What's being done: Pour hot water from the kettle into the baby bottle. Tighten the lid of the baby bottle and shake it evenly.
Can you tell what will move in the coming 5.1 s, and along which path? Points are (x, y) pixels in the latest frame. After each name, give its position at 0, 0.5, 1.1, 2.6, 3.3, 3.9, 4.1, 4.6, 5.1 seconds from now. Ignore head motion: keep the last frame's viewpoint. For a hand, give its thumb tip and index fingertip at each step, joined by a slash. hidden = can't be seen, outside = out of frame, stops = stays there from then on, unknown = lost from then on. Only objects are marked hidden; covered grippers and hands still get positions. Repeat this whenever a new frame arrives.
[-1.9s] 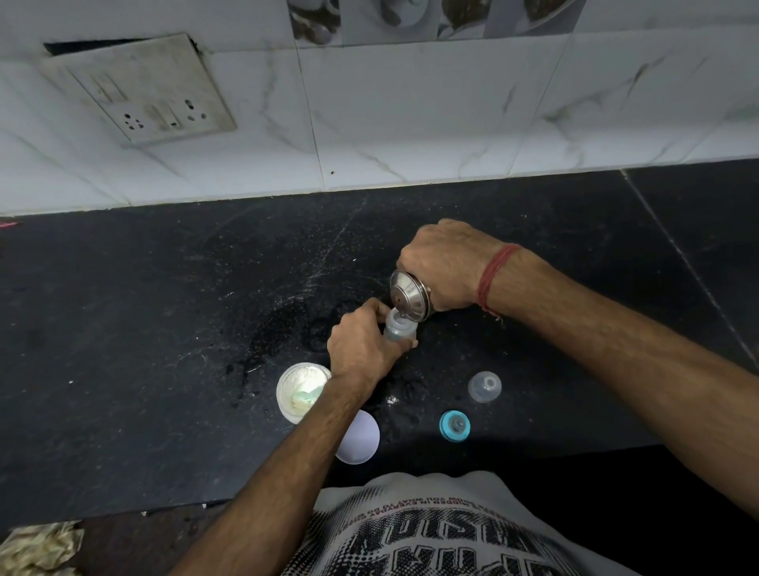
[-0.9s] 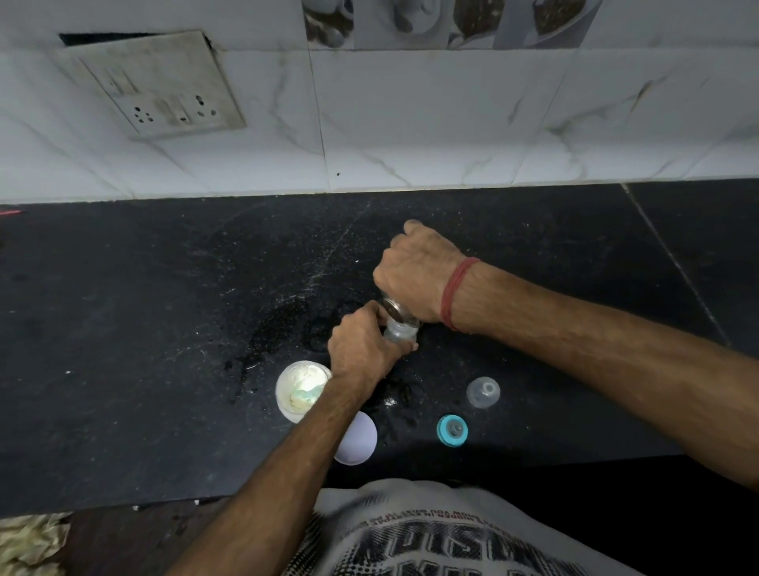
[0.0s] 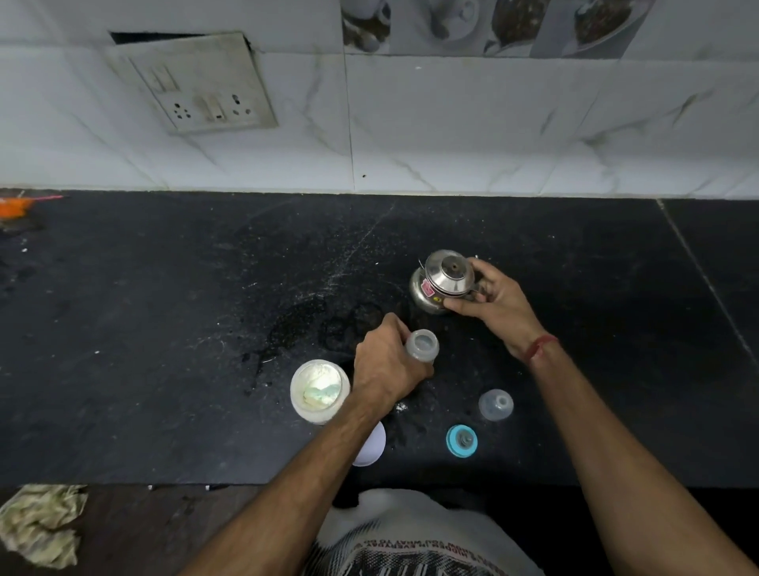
small steel kettle: (444, 280) (404, 303) (403, 309) stops
clear baby bottle: (420, 349) (426, 362) (434, 369) (432, 382) stops
blue bottle ring with nipple: (461, 441) (461, 441) (461, 441) (439, 368) stops
left hand: (432, 367)/(407, 341) (439, 381)/(413, 357) (444, 386)/(421, 360) (446, 395)/(433, 367) (443, 391)/(431, 367) (450, 388)/(427, 358) (442, 385)/(425, 361) (439, 387)/(430, 361) (444, 388)/(431, 354)
right hand: (446, 314)/(456, 268) (418, 334)/(416, 286) (476, 353)/(486, 342) (434, 379)/(434, 352) (423, 384)/(437, 353) (439, 386)/(422, 341) (434, 382)/(432, 352) (432, 384)/(443, 325) (445, 391)/(471, 350)

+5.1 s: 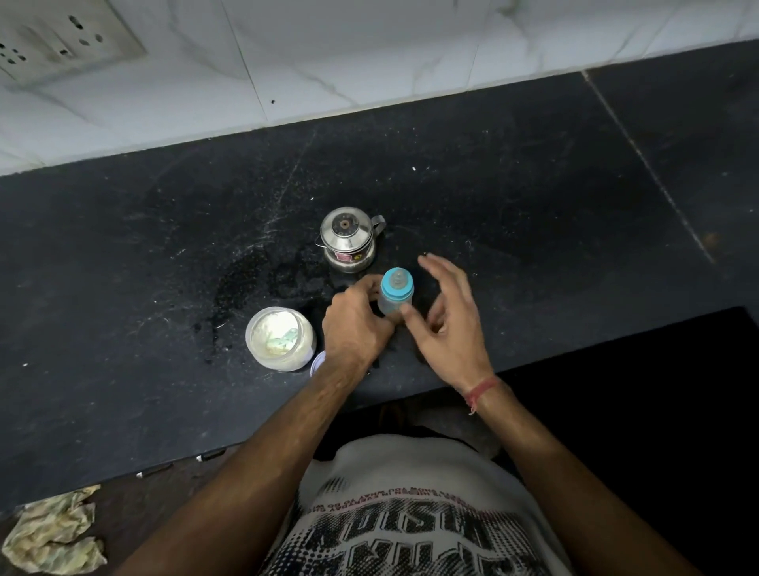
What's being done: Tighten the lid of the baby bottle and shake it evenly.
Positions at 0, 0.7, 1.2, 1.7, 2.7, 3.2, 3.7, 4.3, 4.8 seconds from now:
clear baby bottle: (394, 300) (394, 299) (390, 305) (391, 297) (440, 257) (466, 292) (445, 269) (438, 299) (456, 324)
blue bottle ring with nipple: (397, 284) (398, 283) (392, 294) (397, 282) (475, 228) (461, 253) (467, 237) (452, 264) (455, 285)
clear plastic bottle cap: hidden (433, 262) (391, 289) (396, 275) (488, 218) (463, 233) (479, 226) (460, 254) (459, 274)
left hand: (404, 303)/(386, 275) (408, 308)/(385, 275) (389, 302)/(385, 282) (387, 309)/(380, 287) (404, 392)/(384, 291) (416, 392)/(385, 289) (409, 397)/(381, 292) (444, 388)/(382, 292) (444, 388)/(380, 293)
right hand: (404, 305)/(421, 258) (419, 259)/(441, 233) (386, 289)/(380, 257) (384, 298)/(377, 275) (447, 235)/(463, 205) (449, 272)/(451, 240) (439, 264)/(449, 239) (431, 284)/(436, 261) (445, 292)/(446, 273)

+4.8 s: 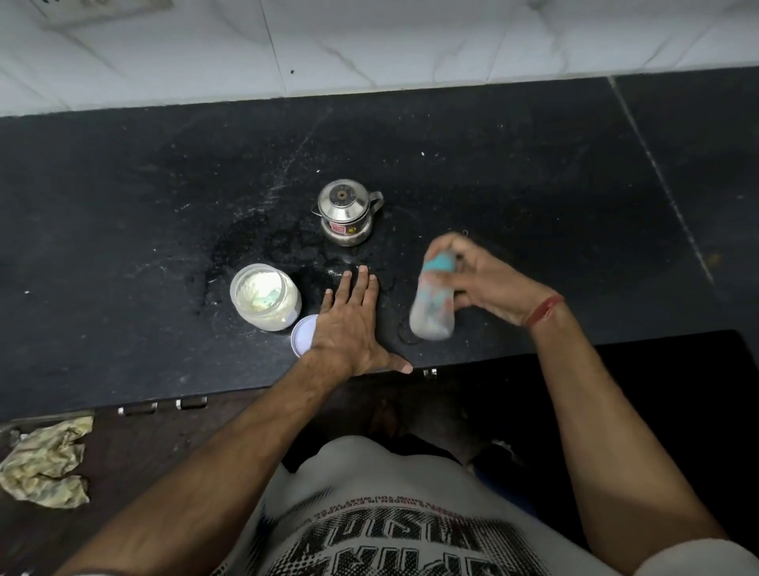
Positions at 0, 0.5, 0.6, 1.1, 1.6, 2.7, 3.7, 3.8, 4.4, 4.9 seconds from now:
clear baby bottle: (434, 304) (460, 322) (467, 282) (448, 301) (437, 284) (461, 264) (461, 301) (458, 291) (467, 280) (450, 277)
blue bottle ring with nipple: (439, 265) (434, 292) (456, 248) (429, 271) (437, 247) (466, 228) (450, 271) (447, 270) (461, 248) (455, 243)
clear plastic bottle cap: (441, 252) (427, 280) (454, 238) (420, 260) (435, 232) (468, 219) (446, 257) (443, 260) (461, 236) (458, 233)
right hand: (427, 271)/(432, 253) (426, 267)/(428, 274) (439, 237)/(447, 249) (420, 243)/(426, 254) (422, 253)/(428, 234) (460, 225)/(465, 215) (431, 268)/(444, 259) (434, 254)/(446, 247) (448, 237)/(451, 242) (432, 245)/(449, 231)

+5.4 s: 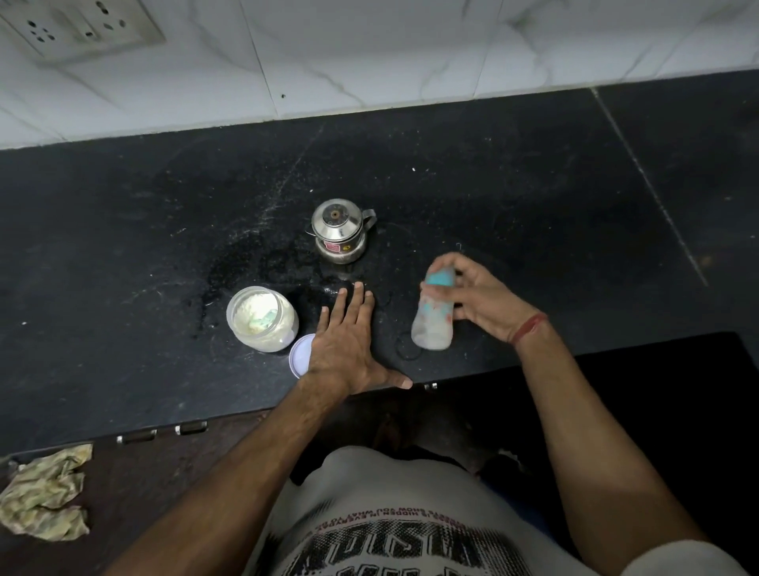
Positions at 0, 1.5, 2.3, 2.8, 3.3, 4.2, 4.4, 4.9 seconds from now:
clear baby bottle: (434, 316) (444, 277) (456, 268) (463, 240) (451, 302) (470, 293) (468, 293) (446, 310)
blue bottle ring with nipple: (440, 279) (459, 259) (482, 256) (489, 220) (470, 277) (494, 283) (493, 283) (467, 285)
clear plastic bottle cap: (442, 268) (465, 251) (492, 250) (500, 212) (478, 265) (505, 277) (505, 277) (476, 274)
right hand: (426, 279)/(433, 268) (450, 240)/(454, 240) (470, 244)/(468, 244) (487, 200)/(484, 202) (478, 253)/(477, 256) (482, 270)/(479, 269) (483, 269)/(479, 269) (479, 260)/(476, 263)

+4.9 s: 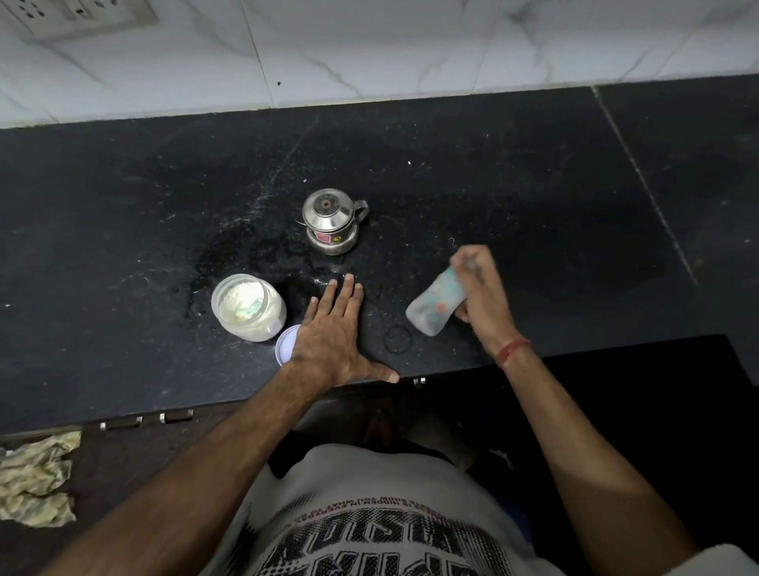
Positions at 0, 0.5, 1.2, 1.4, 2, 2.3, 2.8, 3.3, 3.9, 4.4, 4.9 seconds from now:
clear baby bottle: (435, 304) (441, 296) (428, 307) (424, 309) (416, 325) (438, 302) (429, 285) (398, 320) (424, 281) (432, 292) (411, 310)
blue bottle ring with nipple: (457, 279) (465, 277) (446, 280) (442, 280) (433, 298) (463, 286) (452, 272) (409, 291) (450, 265) (457, 275) (436, 284)
clear plastic bottle cap: (466, 268) (475, 268) (454, 269) (450, 268) (440, 285) (473, 278) (460, 266) (413, 279) (460, 259) (467, 269) (446, 274)
right hand: (470, 254)/(467, 257) (467, 257)/(463, 258) (458, 253)/(454, 257) (454, 254)/(451, 257) (441, 271)/(438, 275) (466, 263)/(461, 265) (449, 255)/(444, 255) (406, 266)/(405, 272) (448, 242)/(443, 246) (460, 256)/(455, 258) (446, 260)/(442, 264)

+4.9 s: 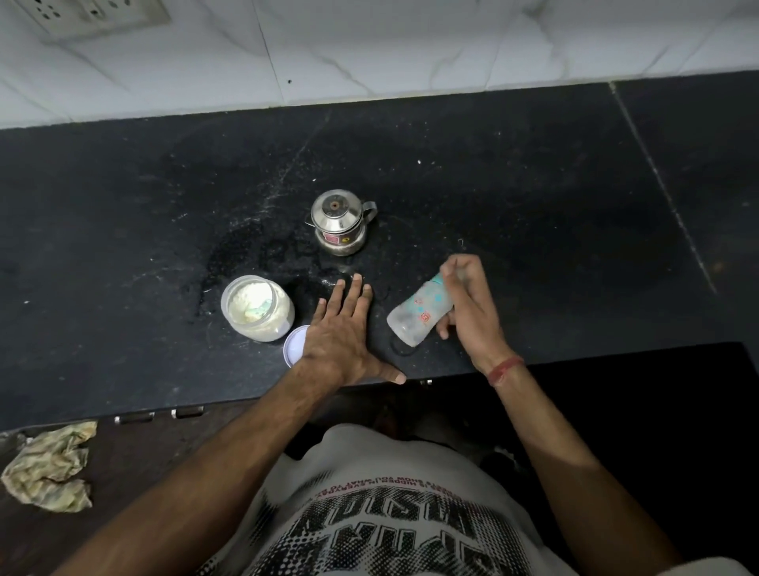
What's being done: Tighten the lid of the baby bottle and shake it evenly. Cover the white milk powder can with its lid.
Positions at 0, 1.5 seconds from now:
clear baby bottle: (419, 314) (334, 303)
blue bottle ring with nipple: (445, 287) (338, 292)
clear plastic bottle cap: (454, 278) (339, 287)
left hand: (409, 377)/(364, 276) (288, 326)/(254, 283)
right hand: (455, 264)/(451, 267) (317, 302)/(315, 255)

